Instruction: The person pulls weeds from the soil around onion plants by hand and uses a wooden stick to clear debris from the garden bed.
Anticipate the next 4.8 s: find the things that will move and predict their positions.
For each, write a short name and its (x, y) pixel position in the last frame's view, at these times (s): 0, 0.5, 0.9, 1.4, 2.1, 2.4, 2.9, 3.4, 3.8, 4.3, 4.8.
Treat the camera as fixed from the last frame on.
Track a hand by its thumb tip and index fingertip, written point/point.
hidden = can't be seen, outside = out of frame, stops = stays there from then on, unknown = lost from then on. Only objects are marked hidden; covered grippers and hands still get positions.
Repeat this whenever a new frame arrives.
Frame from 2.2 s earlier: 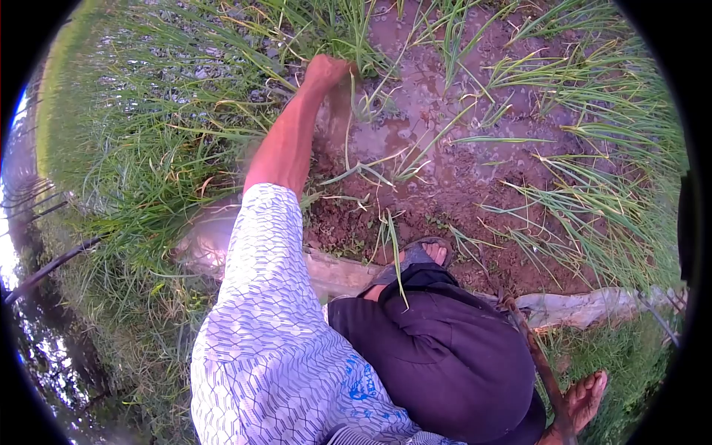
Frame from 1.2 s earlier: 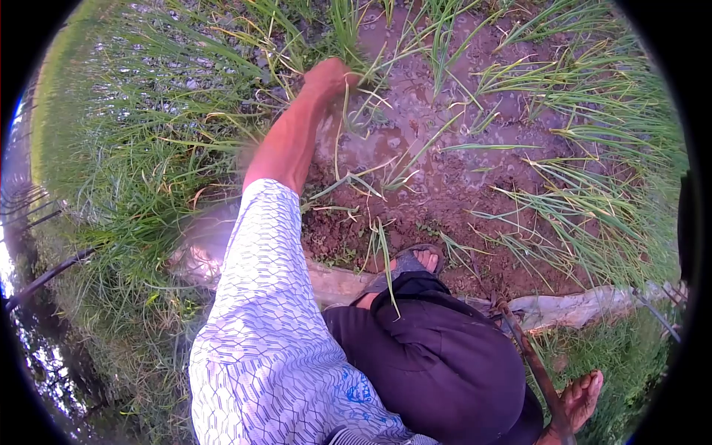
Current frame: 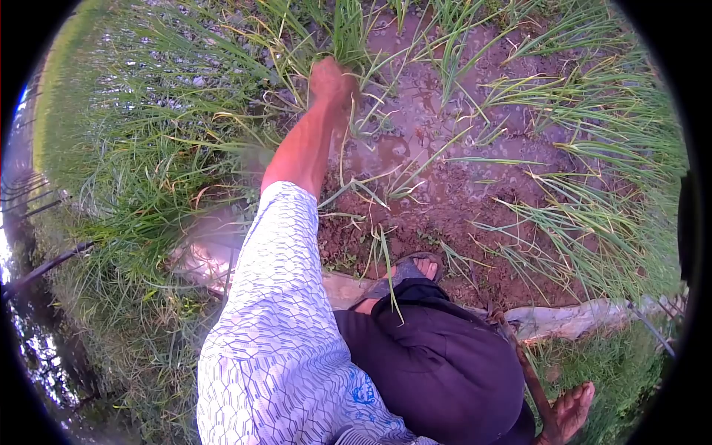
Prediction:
bunch of green grassy weeds: (337, 50) (361, 51) (357, 42) (366, 52) (162, 262) hidden hidden hidden hidden hidden hidden
left hand: (343, 72)/(335, 69) (362, 77)/(362, 70) (363, 69)/(364, 65) (371, 72)/(364, 65) (189, 303)/(174, 293) (234, 324)/(224, 323) (328, 247)/(334, 234) (333, 221)/(335, 212) (334, 198)/(327, 185) (296, 241)/(289, 226) (315, 219)/(307, 207)
right hand: (590, 391)/(586, 389) (591, 391)/(587, 385) (590, 390)/(588, 385) (591, 390)/(588, 387) (587, 392)/(587, 382) (587, 391)/(585, 381) (564, 331)/(562, 326) (547, 321)/(546, 314) (547, 318)/(546, 311) (542, 316)/(541, 310) (540, 315)/(539, 309)

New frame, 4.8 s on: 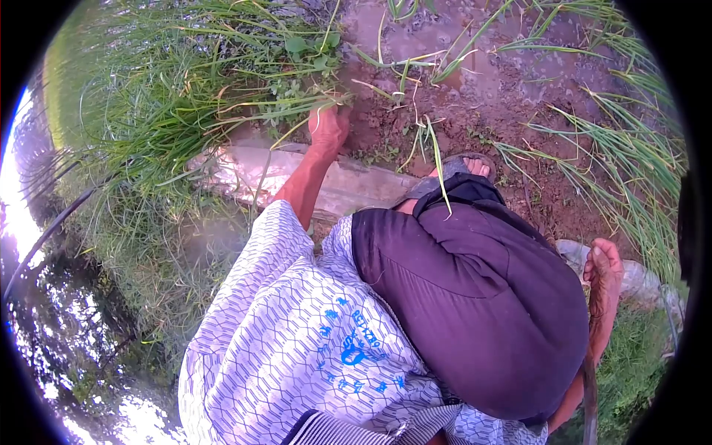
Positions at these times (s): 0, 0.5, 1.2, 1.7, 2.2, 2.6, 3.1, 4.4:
left hand: (351, 108)/(342, 96) (327, 127)/(330, 109) (323, 117)/(318, 107) (343, 127)/(337, 115) (323, 129)/(315, 112) (331, 140)/(322, 136) (327, 141)/(315, 134) (318, 95)/(316, 93)

